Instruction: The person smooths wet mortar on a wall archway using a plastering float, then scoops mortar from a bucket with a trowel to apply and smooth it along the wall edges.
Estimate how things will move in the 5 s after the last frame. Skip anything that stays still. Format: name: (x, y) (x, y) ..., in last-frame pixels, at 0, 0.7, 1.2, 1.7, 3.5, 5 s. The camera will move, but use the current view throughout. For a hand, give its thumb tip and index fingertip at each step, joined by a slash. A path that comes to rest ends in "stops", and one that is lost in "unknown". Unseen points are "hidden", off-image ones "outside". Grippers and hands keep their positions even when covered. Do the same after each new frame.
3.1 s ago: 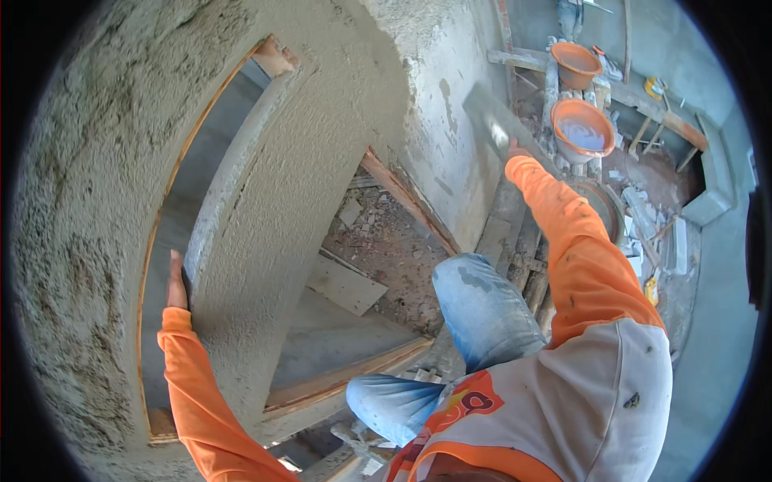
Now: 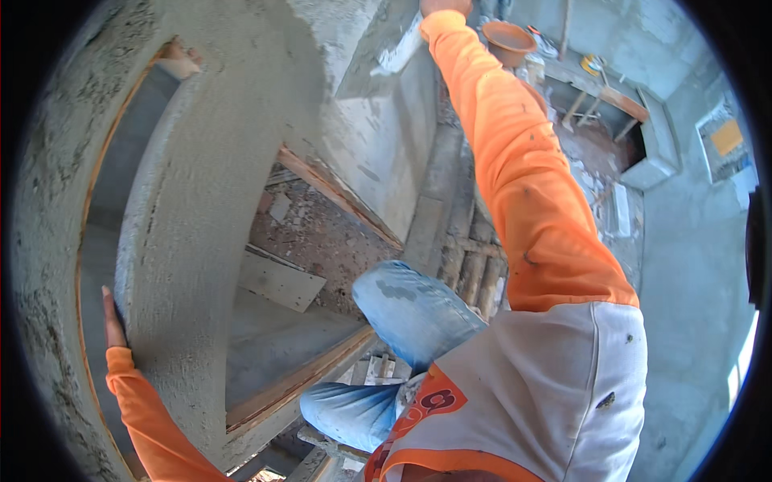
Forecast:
long wooden plastering float: (408, 39) (496, 100) (486, 105) (507, 110) stops
left hand: (106, 278)/(112, 275) (84, 327)/(87, 321) (88, 325)/(96, 320) (93, 291)/(103, 300) (111, 278)/(118, 285) unknown
right hand: outside (504, 109)/(503, 92) (515, 97)/(516, 86) (401, 168)/(397, 161) (367, 168)/(348, 160) (377, 249)/(383, 220)

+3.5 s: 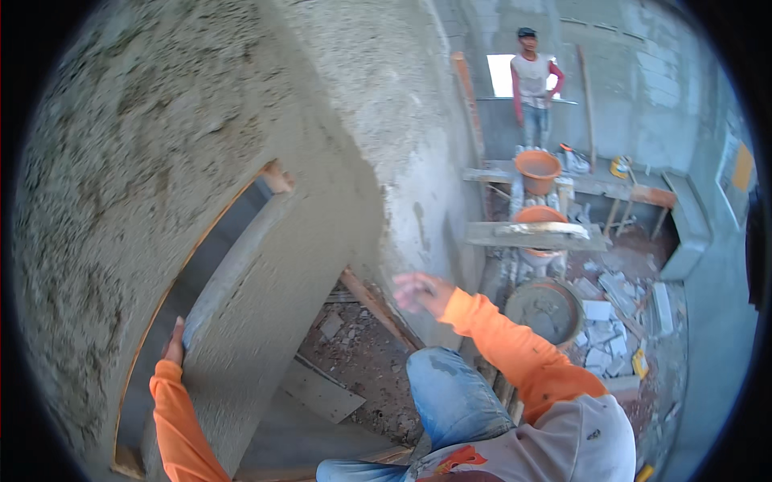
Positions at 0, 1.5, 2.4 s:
right hand: (412, 289)/(398, 283) (418, 361)/(427, 338) (423, 333)/(416, 323)

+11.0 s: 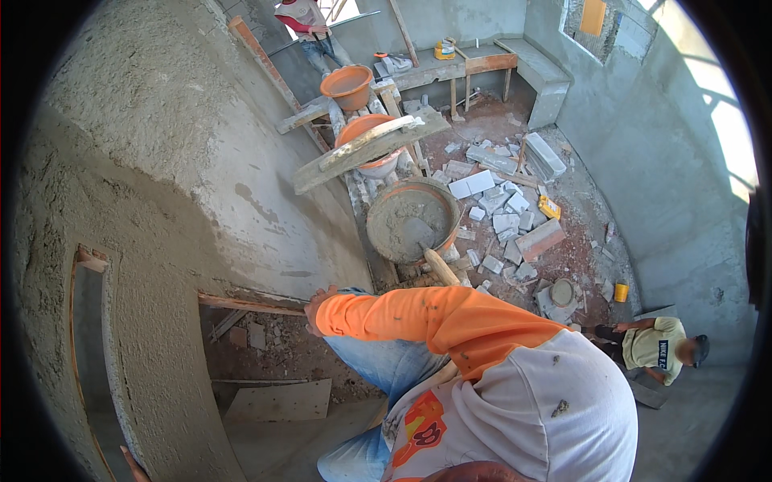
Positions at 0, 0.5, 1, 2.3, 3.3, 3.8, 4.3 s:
right hand: (312, 327)/(317, 311) (311, 327)/(315, 308) (314, 326)/(320, 320) (456, 313)/(455, 312) (452, 418)/(443, 388) (287, 437)/(305, 396) outside

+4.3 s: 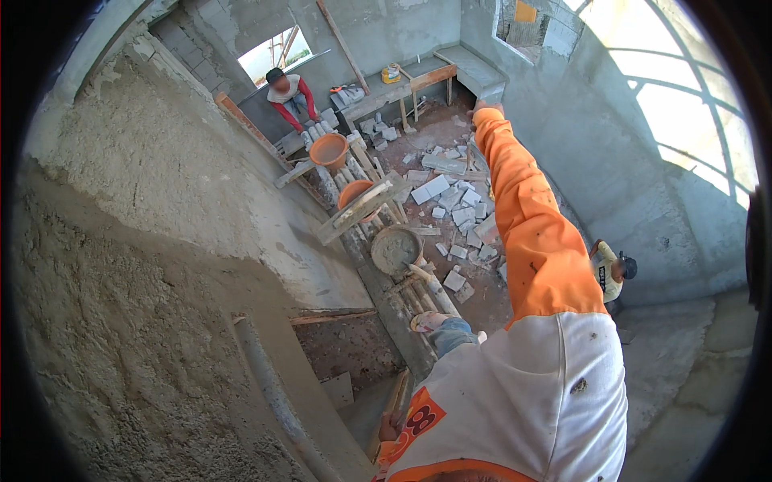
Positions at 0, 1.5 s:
left hand: (386, 415)/(394, 414) (382, 368)/(360, 353)
right hand: (478, 104)/(477, 110) (377, 390)/(375, 387)

